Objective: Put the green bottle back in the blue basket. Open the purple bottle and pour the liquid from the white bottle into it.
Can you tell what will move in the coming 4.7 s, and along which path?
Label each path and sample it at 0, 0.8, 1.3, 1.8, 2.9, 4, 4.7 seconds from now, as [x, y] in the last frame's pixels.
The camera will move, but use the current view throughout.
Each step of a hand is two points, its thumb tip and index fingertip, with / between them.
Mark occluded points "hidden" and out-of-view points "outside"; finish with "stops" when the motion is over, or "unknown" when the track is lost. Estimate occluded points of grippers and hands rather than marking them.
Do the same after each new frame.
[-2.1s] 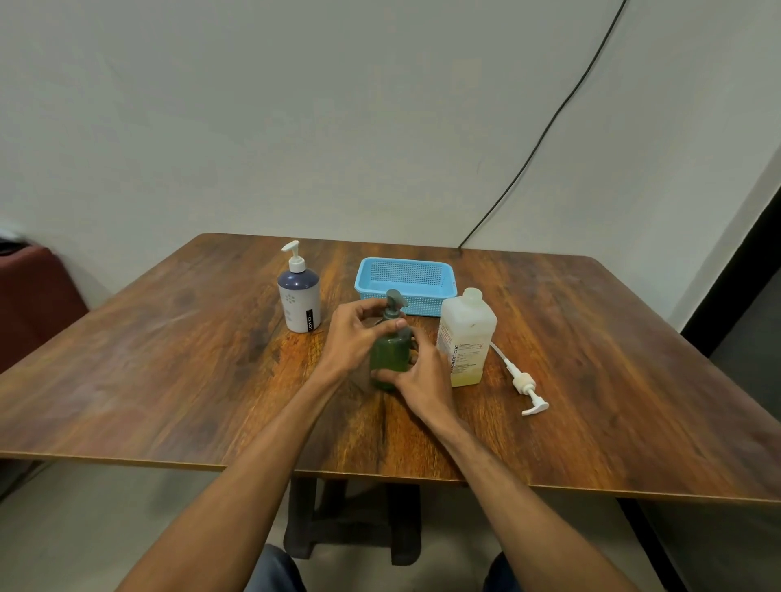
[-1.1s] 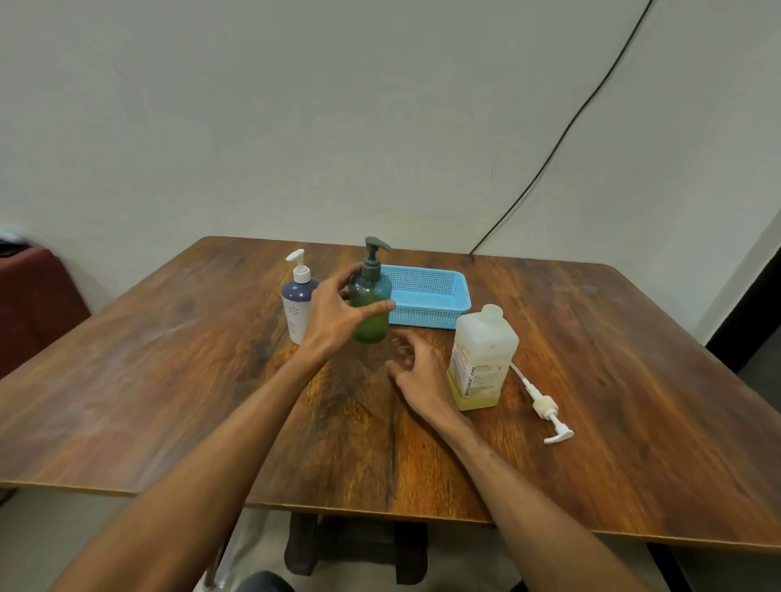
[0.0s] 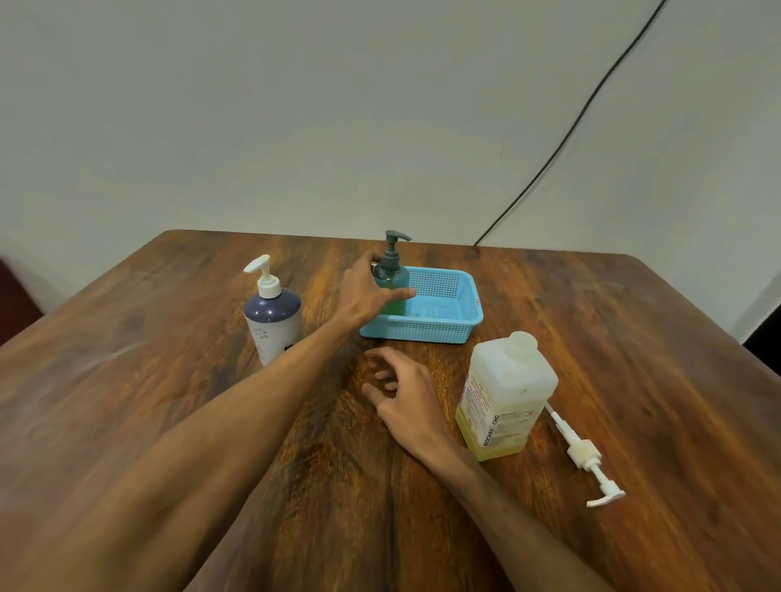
purple bottle: [275, 326] [275, 326] [275, 326] [288, 347] [395, 454] stops
white pump head with tube: [267, 282] [267, 282] [267, 282] [283, 292] [397, 392] stops
left hand: [416, 291]/[386, 265] [313, 340]/[301, 326] [283, 343]/[238, 304] [290, 343]/[266, 298] [393, 402]/[400, 367] [408, 399]/[397, 367] [420, 393]/[403, 364]
right hand: [364, 383]/[364, 350] [345, 393]/[345, 363] [309, 369]/[322, 325] [283, 367]/[316, 304] [374, 478]/[409, 394] [376, 472]/[415, 398] [375, 473]/[416, 399]

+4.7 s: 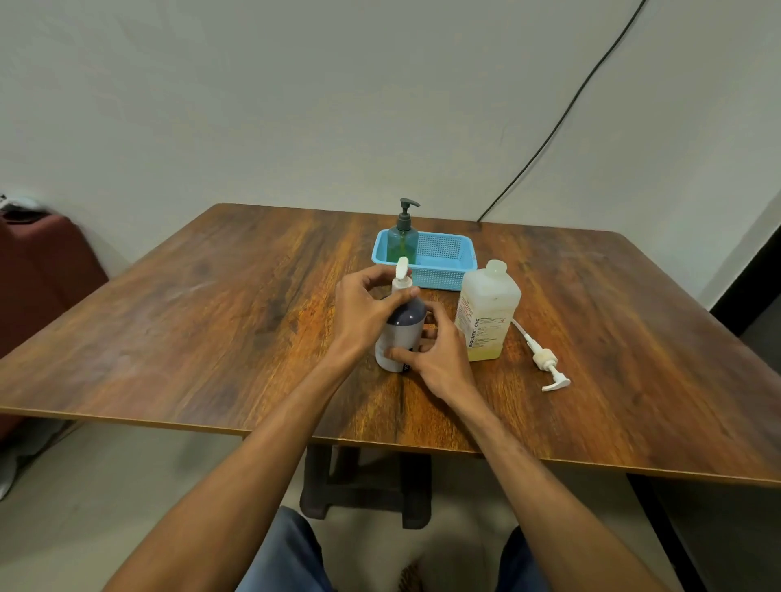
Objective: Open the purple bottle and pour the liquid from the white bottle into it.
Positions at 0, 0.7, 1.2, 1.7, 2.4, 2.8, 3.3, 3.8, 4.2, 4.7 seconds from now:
purple bottle: [400, 334] [399, 331] [397, 332] [397, 333] [400, 330] [402, 316] [399, 314] stops
white pump head with tube: [402, 280] [320, 218] [319, 329] [328, 344] stops
translucent white square bottle: [486, 311] [486, 311] [486, 311] [486, 311] [486, 311] [485, 311] [469, 285] [470, 273] stops
left hand: [416, 286]/[405, 271] [339, 223]/[319, 205] [334, 329]/[332, 320] [349, 349]/[341, 337] [428, 350]/[376, 287] [427, 331]/[391, 284] [421, 334]/[394, 282] stops
right hand: [384, 348]/[415, 304] [385, 350]/[415, 306] [385, 349]/[417, 302] [383, 351]/[420, 301] [471, 313]/[530, 299] [458, 318]/[501, 290] [468, 312]/[473, 261] [477, 302]/[463, 252] stops

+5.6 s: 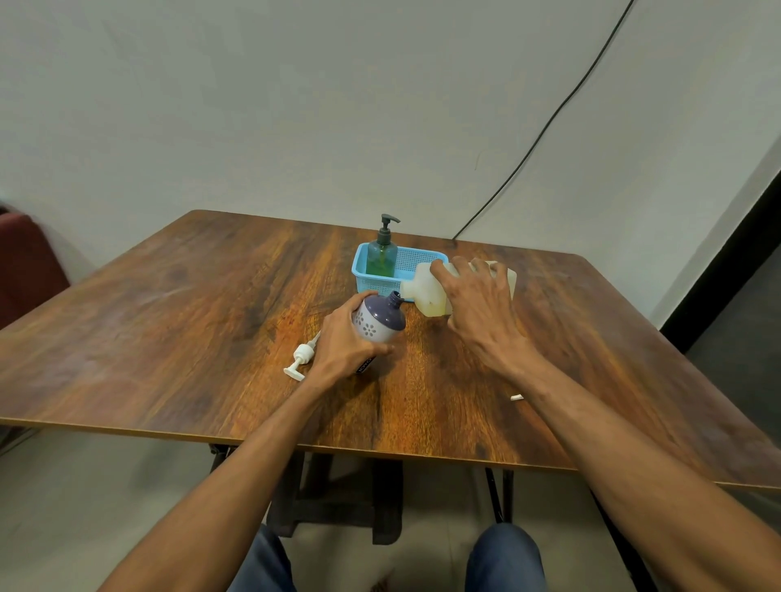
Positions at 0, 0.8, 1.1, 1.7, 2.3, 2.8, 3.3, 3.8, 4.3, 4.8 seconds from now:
right hand: [455, 314]/[439, 267] [455, 310]/[438, 266] [455, 308]/[438, 264] [455, 309]/[437, 266] [453, 309]/[437, 266] [451, 307]/[436, 266] [448, 302]/[434, 261] [449, 300]/[434, 260] stops

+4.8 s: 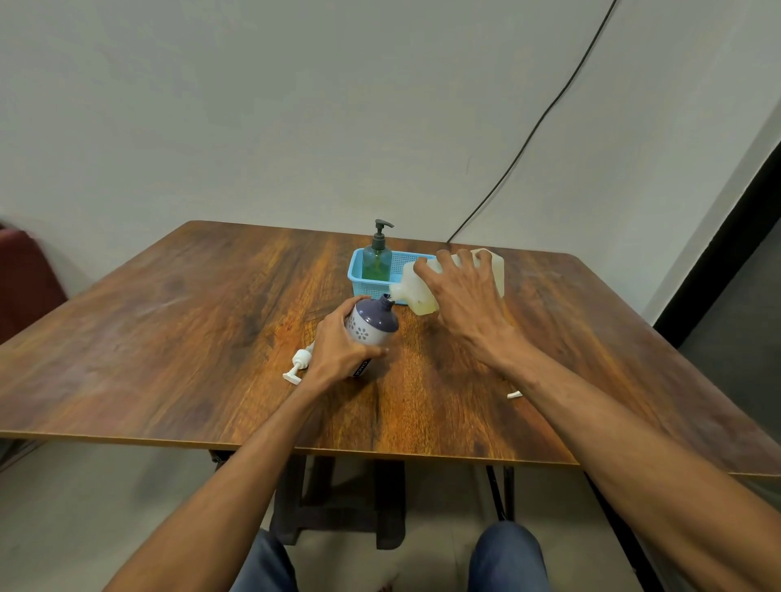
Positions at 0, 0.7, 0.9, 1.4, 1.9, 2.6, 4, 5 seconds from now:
translucent white square bottle: [448, 282] [448, 281] [447, 281] [446, 279] [446, 279] [446, 276] [441, 270] [437, 263]
right hand: [441, 296]/[425, 263] [442, 297]/[426, 263] [444, 299]/[426, 264] [441, 298]/[425, 263] [442, 296]/[424, 263] [444, 296]/[423, 263] [434, 289]/[416, 258] [431, 287]/[411, 252]

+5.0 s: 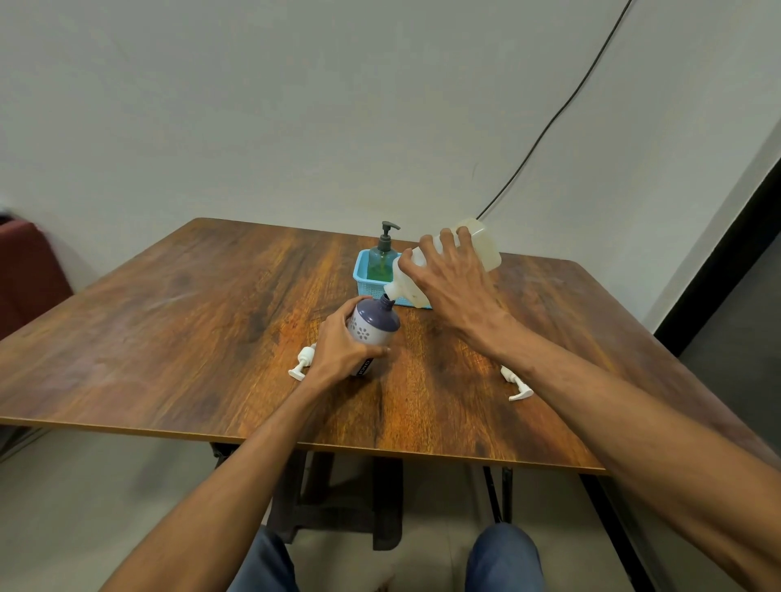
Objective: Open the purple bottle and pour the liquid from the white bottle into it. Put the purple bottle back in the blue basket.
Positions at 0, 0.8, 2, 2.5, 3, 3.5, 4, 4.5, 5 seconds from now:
purple bottle: [372, 330] [370, 329] [392, 334] [392, 335] [391, 337] [390, 337] [389, 328] stops
white pump head with tube: [305, 356] [305, 356] [305, 356] [305, 356] [305, 356] [307, 356] [324, 287] [366, 214] [389, 239]
translucent white square bottle: [444, 262] [442, 259] [460, 325] stops
left hand: [390, 350]/[367, 302] [390, 349]/[365, 302] [416, 352]/[385, 303] [418, 354]/[383, 305] [341, 338]/[334, 300] [290, 370]/[328, 350] [327, 291]/[330, 279] [376, 204]/[369, 208] [399, 234]/[389, 235]
right hand: [437, 286]/[418, 251] [434, 284]/[415, 249] [438, 336]/[472, 307] [438, 346]/[482, 311] [460, 344]/[498, 334] [370, 373]/[416, 324] [369, 353]/[400, 313] stops

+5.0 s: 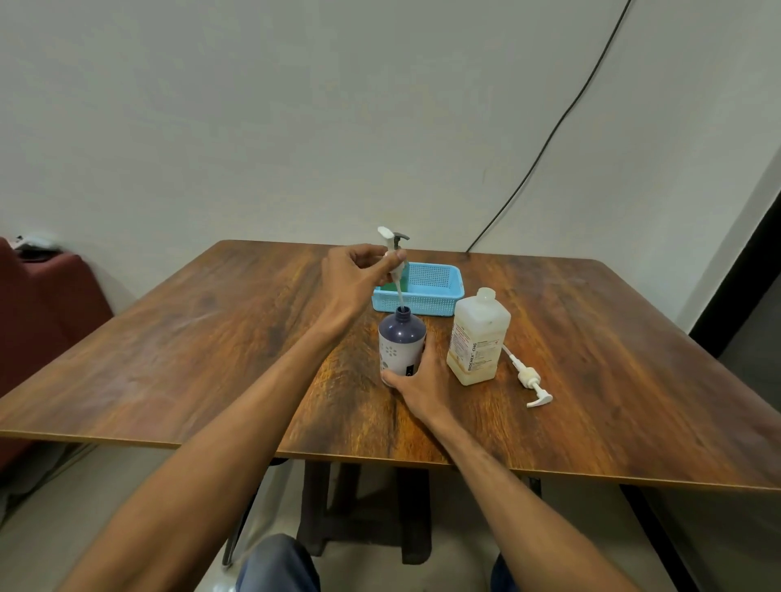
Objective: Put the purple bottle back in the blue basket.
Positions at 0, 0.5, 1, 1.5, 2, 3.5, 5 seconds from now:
purple bottle: [402, 345] [402, 346] [403, 348] [403, 349] [404, 349] [404, 347] [425, 252]
white pump head with tube: [393, 258] [404, 288] [406, 306] [404, 307] [404, 308] [402, 308] [423, 206]
left hand: [402, 253]/[394, 253] [415, 286]/[405, 286] [405, 303]/[410, 299] [401, 311]/[403, 296] [396, 314]/[396, 291] [417, 317]/[400, 300] [436, 215]/[425, 210]
right hand: [380, 373]/[413, 332] [380, 372]/[413, 330] [380, 373]/[412, 330] [381, 375]/[412, 330] [381, 374]/[413, 328] [383, 374]/[411, 326] [394, 348]/[391, 324]

